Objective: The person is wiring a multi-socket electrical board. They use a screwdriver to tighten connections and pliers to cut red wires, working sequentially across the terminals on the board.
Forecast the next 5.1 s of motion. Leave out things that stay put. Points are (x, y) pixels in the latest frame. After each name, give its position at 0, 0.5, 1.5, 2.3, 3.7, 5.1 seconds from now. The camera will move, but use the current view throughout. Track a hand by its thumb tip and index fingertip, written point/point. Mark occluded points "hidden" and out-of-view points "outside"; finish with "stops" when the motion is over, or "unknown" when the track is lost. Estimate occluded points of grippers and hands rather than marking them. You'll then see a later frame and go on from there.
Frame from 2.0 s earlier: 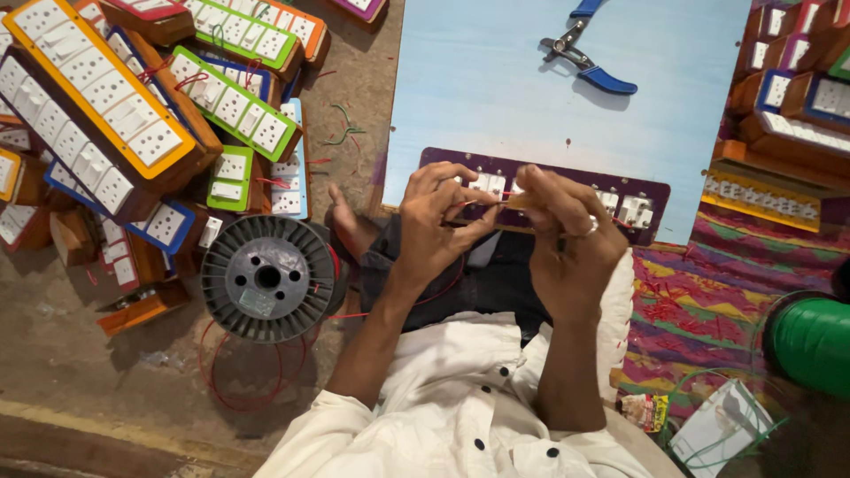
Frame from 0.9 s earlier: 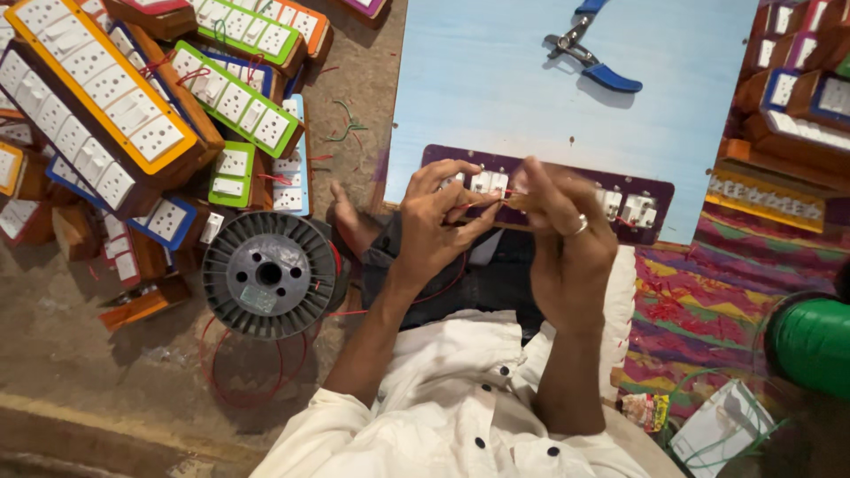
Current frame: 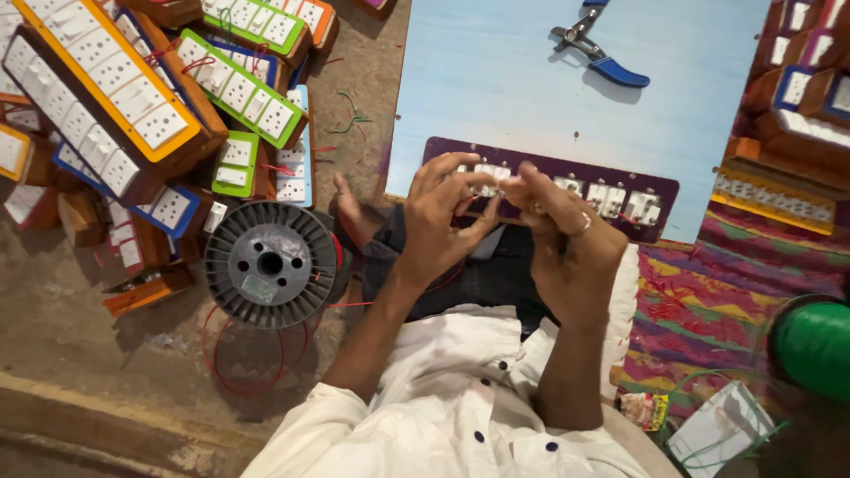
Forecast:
yellow-handled screwdriver: (526, 202) (529, 200) hidden hidden hidden (541, 137)
left hand: (493, 201)/(482, 184) (489, 194)/(454, 205) (450, 216)/(460, 198) (463, 219)/(473, 195) (484, 198)/(475, 172) (489, 196)/(475, 180)
right hand: (534, 210)/(531, 181) (526, 204)/(560, 184) (498, 192)/(486, 186) (491, 192)/(475, 191) (492, 210)/(497, 188) (520, 149)/(540, 122)

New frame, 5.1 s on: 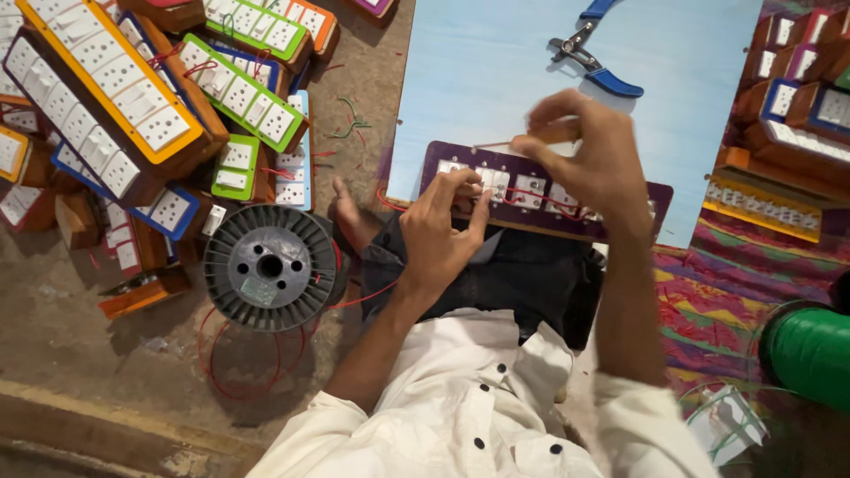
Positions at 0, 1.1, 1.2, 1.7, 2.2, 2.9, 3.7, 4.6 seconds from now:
yellow-handled screwdriver: (538, 135) (526, 157) stops
blue-handled pliers: (586, 54) (714, 18) (733, 62) (465, 240) (451, 247) (466, 263) (546, 235) (526, 241)
long red wire: (369, 296) (342, 310) (341, 311) (339, 314) (340, 311) (337, 303) (339, 328) (344, 316)
left hand: (487, 195)/(473, 179) (434, 200)/(429, 190) (435, 198)/(430, 192) (432, 204)/(445, 186) (435, 203)/(411, 180) (439, 234)/(419, 205) (443, 207)/(420, 207) (518, 234)/(483, 208)
right hand: (517, 148)/(537, 121) (713, 48)/(720, 34) (764, 66)/(716, 62) (462, 250)/(449, 258) (440, 254)/(435, 238) (453, 268)/(466, 234) (508, 254)/(528, 224) (516, 249)/(539, 236)

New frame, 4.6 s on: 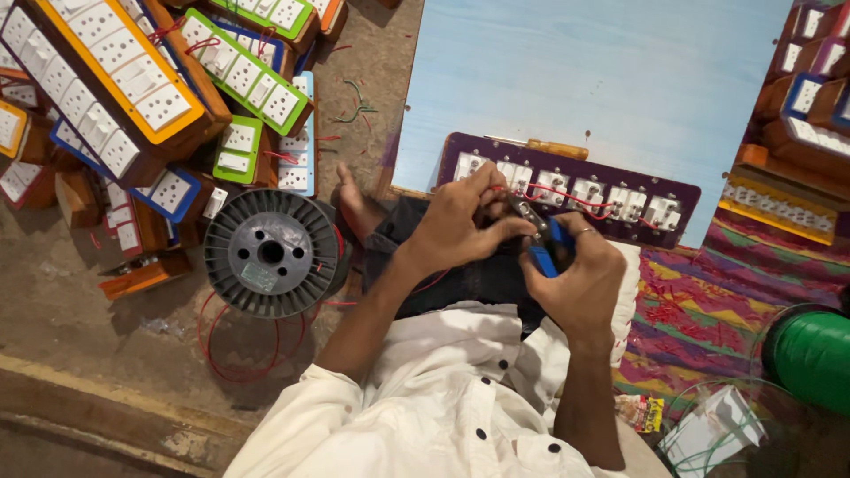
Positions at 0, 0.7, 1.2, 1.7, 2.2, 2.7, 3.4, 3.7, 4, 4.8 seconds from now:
yellow-handled screwdriver: (543, 146) (543, 146) (581, 136) (512, 165) hidden hidden hidden (511, 222) (496, 221) (493, 221)
blue-handled pliers: (541, 235) (570, 87) (548, 128) stops
long red wire: (351, 304) (345, 310) (335, 309) (342, 308) (344, 308) (343, 309) (328, 303) stops
left hand: (531, 228)/(496, 200) (469, 173)/(449, 176) (462, 184)/(443, 182) (469, 180)/(441, 181) (458, 179)/(437, 181) (465, 183)/(449, 172) (472, 175)/(446, 168) (460, 166)/(442, 167) (458, 186)/(441, 172) (457, 186)/(438, 170)
right hand: (527, 243)/(552, 231) (537, 151)/(567, 109) (563, 129)/(589, 110) (494, 168)/(510, 145) (457, 195)/(461, 160) (439, 207)/(443, 175) (516, 202)/(524, 168) (475, 200)/(488, 193) (471, 190)/(482, 181) (467, 194)/(473, 181)

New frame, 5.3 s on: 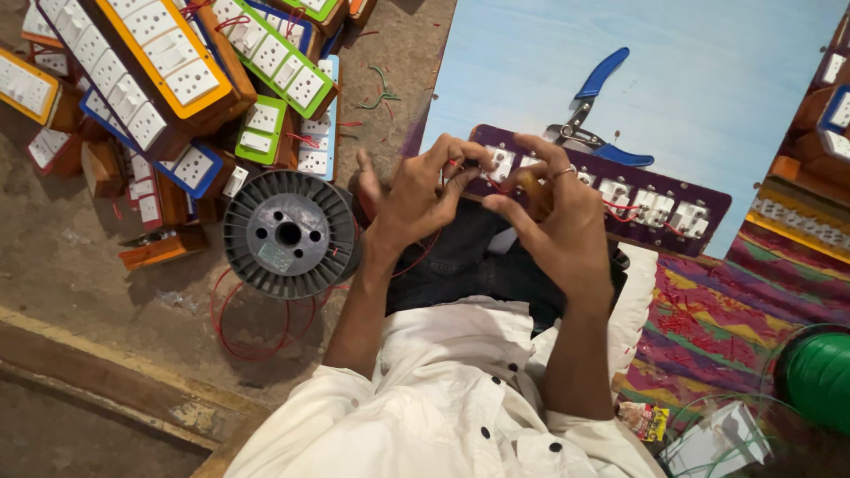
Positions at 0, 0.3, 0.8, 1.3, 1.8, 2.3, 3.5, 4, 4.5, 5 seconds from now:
yellow-handled screwdriver: (534, 189) (561, 167) (534, 161) (513, 166) (492, 170) (493, 184) (777, 251) (765, 248) (766, 252) (762, 246)
long red wire: (348, 287) (353, 287) (350, 289) (354, 289) (352, 283) (355, 285) (396, 302) stops
left hand: (475, 171)/(476, 152) (480, 162)/(463, 166) (488, 175)/(457, 171) (469, 173)/(480, 152) (471, 171)/(483, 153) (463, 176)/(480, 146) (706, 242)/(701, 227) (696, 236)/(699, 226) (700, 236)/(703, 225) (717, 243)/(706, 228)
right hand: (493, 200)/(524, 144) (562, 169)/(605, 137) (513, 169)/(530, 155) (509, 179)/(504, 153) (498, 184)/(497, 160) (495, 178)/(490, 157) (811, 271)/(845, 247) (801, 268)/(799, 248) (817, 283)/(821, 250) (806, 272)/(796, 248)

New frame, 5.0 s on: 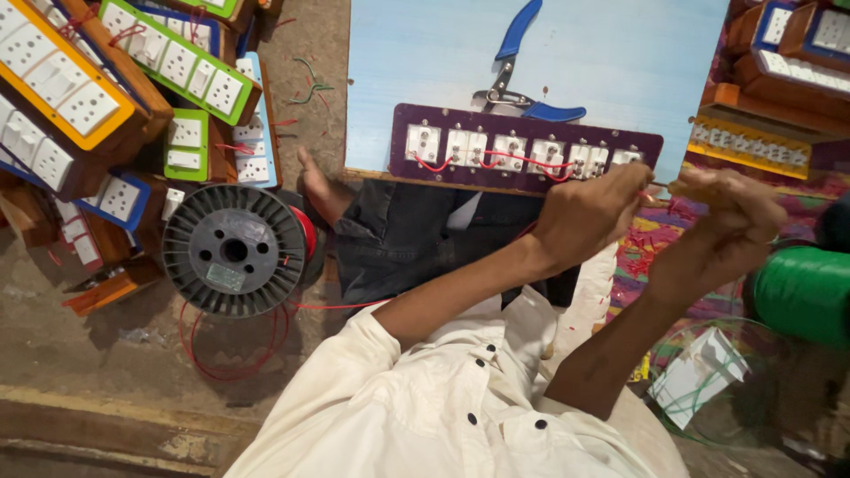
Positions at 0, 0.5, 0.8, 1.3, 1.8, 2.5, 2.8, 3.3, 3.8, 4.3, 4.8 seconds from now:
yellow-handled screwdriver: (693, 190) (699, 194) (697, 191) (695, 194) (698, 197) (701, 199) (699, 196) (731, 196) (490, 100) (463, 107) (463, 107)
blue-handled pliers: (509, 93) (509, 93) (509, 93) (509, 93) (509, 93) (509, 93) (509, 93) (509, 93) (509, 93) (599, 22) (718, 168)
long red wire: (348, 307) (465, 264) (471, 259) (472, 258) (496, 248) (364, 301) (361, 304) (355, 303) (349, 307) (346, 308) (370, 274)
left hand: (655, 194)/(642, 180) (620, 212)/(631, 191) (614, 212)/(631, 185) (608, 216)/(629, 191) (620, 195)/(633, 168) (623, 188)/(641, 173) (624, 194)/(645, 177) (648, 184)/(641, 164) (635, 210)/(644, 172) (634, 206)/(636, 178) (531, 200)/(520, 187)
right hand: (736, 210)/(726, 187) (764, 221)/(752, 192) (757, 213)/(747, 199) (730, 226)/(731, 199) (742, 215)/(738, 192) (705, 200)/(739, 194) (725, 200)/(739, 185) (723, 182)/(785, 192) (510, 110)/(523, 81) (577, 84)/outside (697, 182)/(680, 197)

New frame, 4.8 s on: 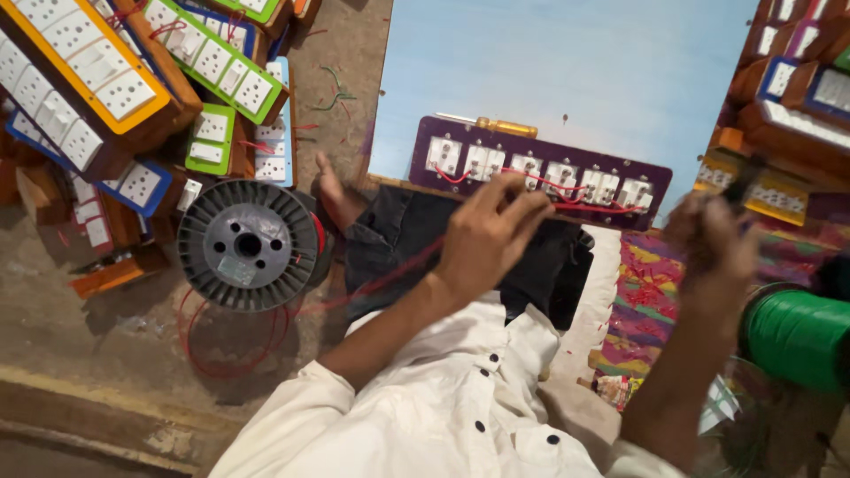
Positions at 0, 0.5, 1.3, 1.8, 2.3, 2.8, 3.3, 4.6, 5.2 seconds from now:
blue-handled pliers: (734, 197) (554, 241) (565, 258) (569, 256) (592, 280) (643, 247) (664, 238) (689, 36) (463, 18)
long red wire: (392, 275) (395, 246) (395, 271) (393, 261) (406, 275) (430, 256) (404, 267) (372, 268) (370, 262)
left hand: (552, 215)/(544, 202) (553, 201)/(546, 188) (549, 222)/(552, 211) (552, 228)/(550, 215) (562, 267)/(522, 266) (596, 234)/(598, 219) (640, 214)/(633, 191) (542, 174)/(515, 170) (550, 195)/(527, 178)
right hand: (710, 209)/(692, 223) (540, 243)/(525, 230) (541, 259)/(568, 230) (548, 253)/(573, 241) (566, 281)/(579, 267) (621, 240)/(653, 235) (640, 250)/(671, 216) (724, 60)/(656, 40) (476, 42)/(490, 47)

